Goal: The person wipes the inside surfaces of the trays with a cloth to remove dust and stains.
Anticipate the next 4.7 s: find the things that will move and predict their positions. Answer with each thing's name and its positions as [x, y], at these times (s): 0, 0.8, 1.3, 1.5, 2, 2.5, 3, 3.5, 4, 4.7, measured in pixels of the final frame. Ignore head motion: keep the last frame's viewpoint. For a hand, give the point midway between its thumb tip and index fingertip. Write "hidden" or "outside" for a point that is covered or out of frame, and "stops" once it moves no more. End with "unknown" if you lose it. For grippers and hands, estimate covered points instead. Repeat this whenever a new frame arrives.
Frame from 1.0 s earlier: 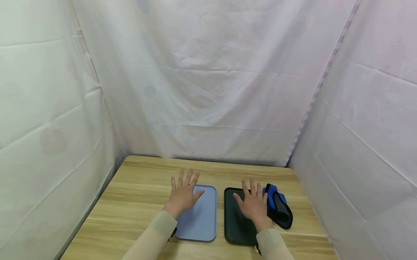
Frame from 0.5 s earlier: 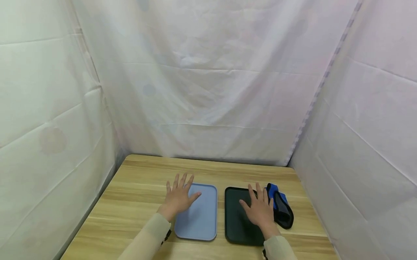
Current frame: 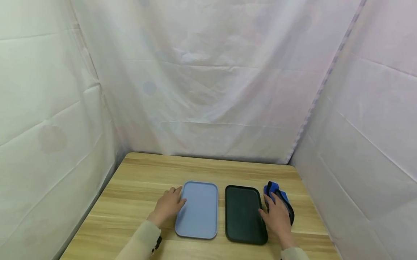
blue cloth with black trim: [278, 199] [275, 198] [275, 197] [275, 197] [275, 195] [275, 195] [277, 195] [272, 193] [264, 191] [245, 194]
left hand: [182, 195] [178, 203] stops
right hand: [263, 203] [279, 204] [277, 202] [275, 202] [274, 202] [278, 203] [281, 202] [276, 200] [267, 198] [248, 201]

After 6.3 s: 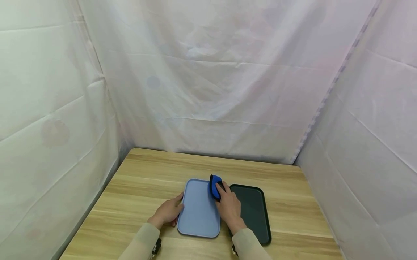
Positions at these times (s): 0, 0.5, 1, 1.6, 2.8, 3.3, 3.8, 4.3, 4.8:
blue cloth with black trim: [216, 187] [215, 189] [213, 189] [209, 188] [198, 186] [195, 187] [193, 190] [192, 194] [192, 198]
right hand: [215, 193] [212, 198] [209, 197] [204, 196] [193, 194] [190, 195] [188, 199] [187, 204] [186, 209]

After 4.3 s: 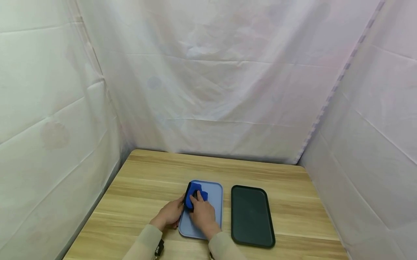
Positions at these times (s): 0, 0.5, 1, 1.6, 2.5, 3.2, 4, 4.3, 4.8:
blue cloth with black trim: [194, 196] [194, 200] [193, 203] [193, 209] [191, 216] [195, 219] [202, 219] [204, 219] [208, 219]
right hand: [189, 206] [188, 211] [187, 215] [187, 222] [187, 229] [194, 233] [201, 233] [203, 232] [205, 230]

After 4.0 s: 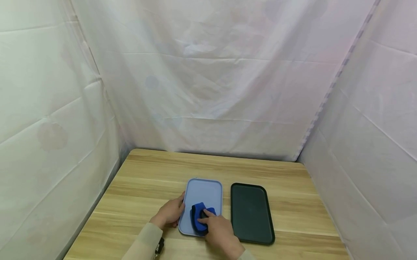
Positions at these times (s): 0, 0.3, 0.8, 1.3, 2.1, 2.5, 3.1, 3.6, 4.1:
blue cloth with black trim: [201, 217] [204, 217] [207, 216] [208, 212] [209, 205] [209, 201] [210, 196] [211, 191] [211, 188]
right hand: [201, 231] [203, 230] [205, 228] [204, 224] [206, 215] [207, 211] [208, 204] [209, 200] [210, 197]

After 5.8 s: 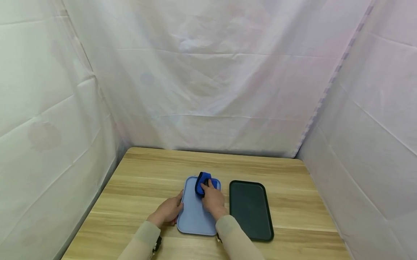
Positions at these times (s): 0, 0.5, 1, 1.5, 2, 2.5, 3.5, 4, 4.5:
blue cloth with black trim: [205, 184] [201, 184] [198, 184] [194, 185] [193, 187] [193, 191] [191, 198] [191, 200] [191, 204]
right hand: [202, 192] [198, 192] [195, 192] [191, 193] [189, 196] [188, 200] [187, 207] [187, 209] [187, 214]

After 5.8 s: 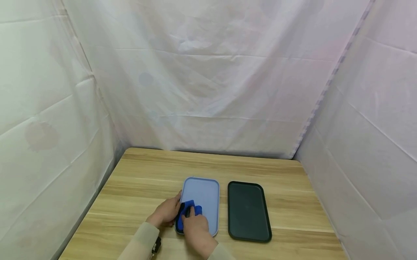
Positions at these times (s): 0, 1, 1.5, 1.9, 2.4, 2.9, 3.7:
blue cloth with black trim: [187, 214] [193, 217] [196, 217] [200, 216] [202, 213] [204, 208] [205, 200]
right hand: [183, 225] [191, 231] [193, 229] [196, 228] [200, 225] [203, 218] [204, 209]

